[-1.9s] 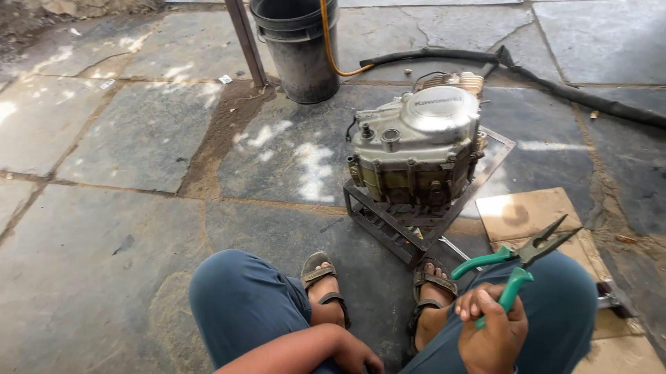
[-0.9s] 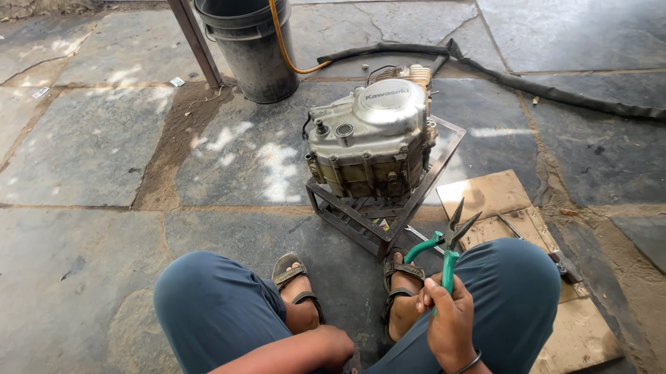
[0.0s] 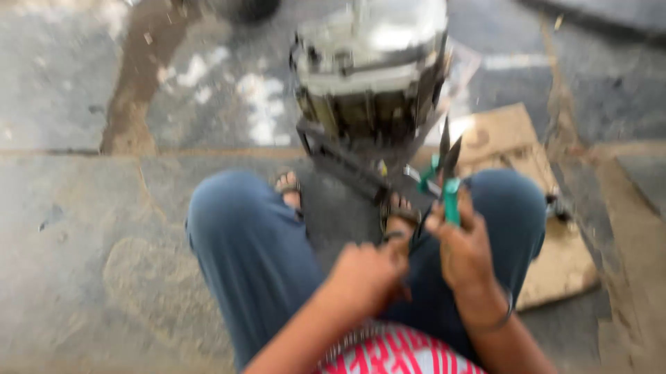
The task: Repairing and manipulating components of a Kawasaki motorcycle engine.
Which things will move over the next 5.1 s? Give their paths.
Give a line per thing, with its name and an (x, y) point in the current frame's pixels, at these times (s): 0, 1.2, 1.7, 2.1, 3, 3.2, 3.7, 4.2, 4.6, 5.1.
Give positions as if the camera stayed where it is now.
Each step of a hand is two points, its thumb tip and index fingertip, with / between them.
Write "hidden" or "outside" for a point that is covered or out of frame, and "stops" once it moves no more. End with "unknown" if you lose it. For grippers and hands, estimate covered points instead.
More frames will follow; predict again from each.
green-handled needle-nose pliers: (444, 179) (402, 153) (400, 152) (398, 153) (396, 157) (396, 158) (400, 163) (393, 167) (379, 178) (398, 163)
left hand: (403, 293)/(397, 272) (397, 192)/(382, 185) (390, 186)/(377, 184) (394, 169)/(401, 183) (380, 175)/(386, 183) (382, 177)/(387, 186) (379, 171)/(393, 190) (385, 172)/(413, 177) (387, 172)/(409, 177) (410, 162)/(413, 163)
right hand: (434, 225)/(435, 207) (423, 179)/(413, 182) (428, 171)/(413, 178) (411, 166)/(400, 174) (411, 168)/(403, 177) (411, 169)/(403, 177) (414, 168)/(404, 177) (406, 177)/(408, 165) (402, 175)/(404, 171) (401, 172)/(405, 165)

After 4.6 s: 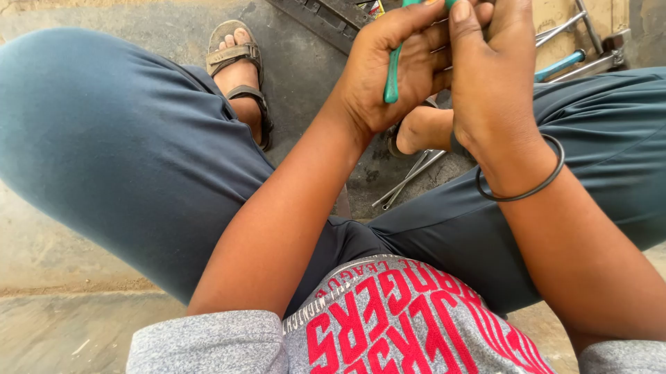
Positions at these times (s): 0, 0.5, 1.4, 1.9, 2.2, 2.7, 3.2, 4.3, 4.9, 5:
green-handled needle-nose pliers: (408, 21) outside (429, 9) (441, 4) (443, 4) (441, 4) (430, 0) outside outside outside
left hand: (426, 4)/(470, 13) outside outside/(431, 17) outside/(439, 8) outside/(444, 3) outside outside outside/(390, 11) outside/(359, 13) outside/(348, 6)
right hand: (455, 10)/(461, 1) (451, 4)/outside (427, 5)/(407, 16) outside/(417, 15) outside/(416, 17) outside/(418, 6) outside/(403, 20) outside/(391, 26) outside/(374, 20) outside/(371, 17)

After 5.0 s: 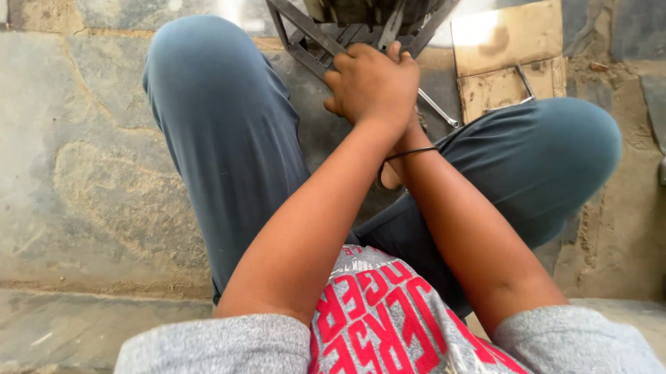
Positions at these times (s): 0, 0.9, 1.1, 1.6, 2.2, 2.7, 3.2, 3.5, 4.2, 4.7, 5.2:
green-handled needle-nose pliers: (386, 46) (415, 52) (408, 58) (412, 58) (417, 52) (416, 58) (421, 54) (399, 53) (414, 49) (421, 51) (416, 52)
left hand: (404, 57)/(360, 62) (392, 49)/(394, 71) (387, 52)/(405, 90) (398, 62)/(417, 83) (403, 65)/(430, 65) (409, 56)/(440, 66) (425, 51)/(444, 63) (414, 44)/(426, 62) (397, 55)/(409, 63) (400, 47)/(420, 68) (398, 44)/(418, 68)
right hand: (395, 53)/(375, 72) (412, 47)/(408, 70) (404, 48)/(407, 76) (404, 37)/(399, 55) (441, 16)/(427, 38) (456, 32)/(442, 49) (449, 33)/(441, 50) (431, 39)/(419, 51) (417, 75)/(413, 85) (426, 75)/(426, 92) (421, 77)/(417, 94)

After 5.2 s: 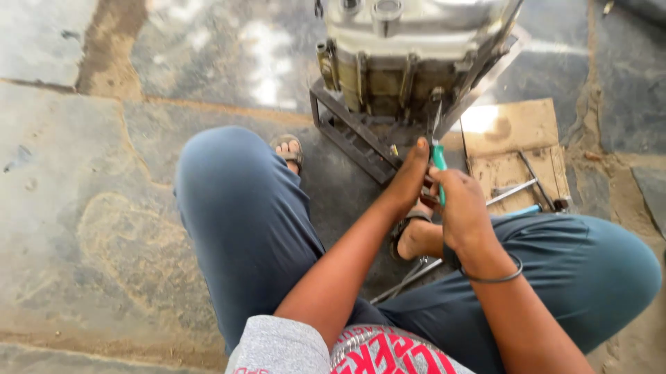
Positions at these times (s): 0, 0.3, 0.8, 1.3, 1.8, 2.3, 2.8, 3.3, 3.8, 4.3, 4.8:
green-handled needle-nose pliers: (436, 152) (435, 147) (425, 159) (452, 163) (456, 168) (449, 164) (445, 162) stops
left hand: (420, 144)/(437, 161) (416, 138)/(440, 171) (410, 135)/(438, 161) (472, 178)/(446, 155) (450, 158)/(439, 164) (442, 158)/(436, 166) (432, 160)/(429, 166) (435, 155)/(433, 165) (433, 158)/(432, 167) (432, 160)/(430, 167) (427, 151)/(427, 167)
right hand: (441, 174)/(437, 187) (443, 161)/(436, 177) (422, 160)/(451, 155) (440, 165)/(423, 165) (449, 176)/(437, 180) (443, 174)/(431, 179) (443, 175)/(426, 176) (444, 174)/(427, 176) (442, 174)/(425, 176) (441, 174)/(424, 175) (442, 178)/(430, 175)

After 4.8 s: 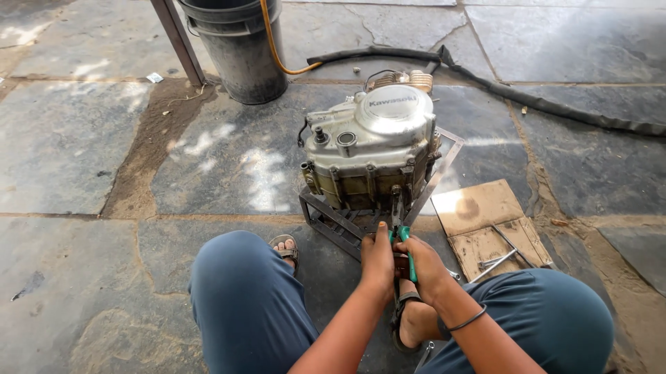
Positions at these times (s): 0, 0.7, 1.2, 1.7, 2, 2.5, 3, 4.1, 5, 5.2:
green-handled needle-nose pliers: (399, 232) (391, 233) (384, 230) (389, 222) (384, 210) (370, 209) (376, 228) (388, 219) stops
left hand: (384, 223)/(389, 236) (397, 232)/(396, 243) (382, 229)/(390, 239) (382, 220)/(393, 231) (382, 212)/(393, 218) (361, 214)/(378, 218) (376, 233)/(377, 238) (385, 220)/(389, 227) (382, 217)/(392, 224) (384, 215)/(394, 222)
right hand: (402, 244)/(393, 242) (394, 245)/(384, 248) (385, 239)/(373, 240) (389, 233)/(378, 235) (389, 226)/(375, 220) (373, 227)/(360, 219) (380, 249)/(364, 241) (392, 237)/(376, 230) (391, 231)/(376, 227) (394, 228)/(379, 224)

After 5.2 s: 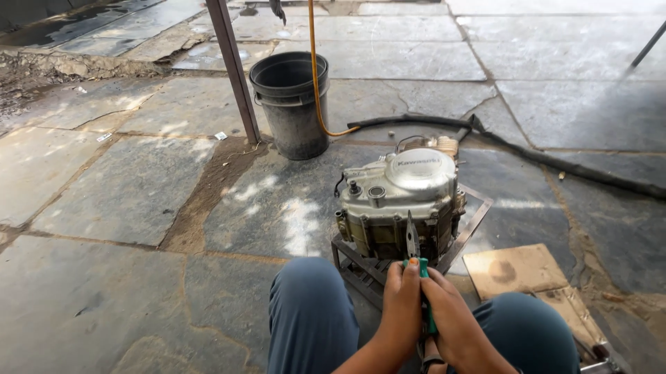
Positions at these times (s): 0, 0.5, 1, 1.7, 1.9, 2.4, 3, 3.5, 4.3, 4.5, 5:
green-handled needle-nose pliers: (415, 263) (420, 261) (419, 263) (421, 262) (420, 263) (426, 263) (432, 271) (437, 278) (465, 269) (457, 277) (458, 273)
left hand: (411, 263)/(421, 272) (416, 260)/(424, 271) (415, 262)/(423, 273) (417, 262)/(424, 273) (417, 262)/(424, 271) (422, 264)/(429, 273) (426, 267)/(435, 279) (421, 269)/(433, 284) (446, 296)/(416, 272) (454, 301)/(420, 279) (446, 300)/(419, 283)
right hand: (420, 277)/(406, 272) (426, 275)/(411, 272) (426, 276)/(410, 271) (427, 279)/(413, 272) (427, 277)/(413, 272) (432, 279)/(417, 271) (435, 284)/(423, 284) (431, 288)/(421, 284) (456, 279)/(458, 272) (456, 302)/(464, 283) (451, 295)/(464, 283)

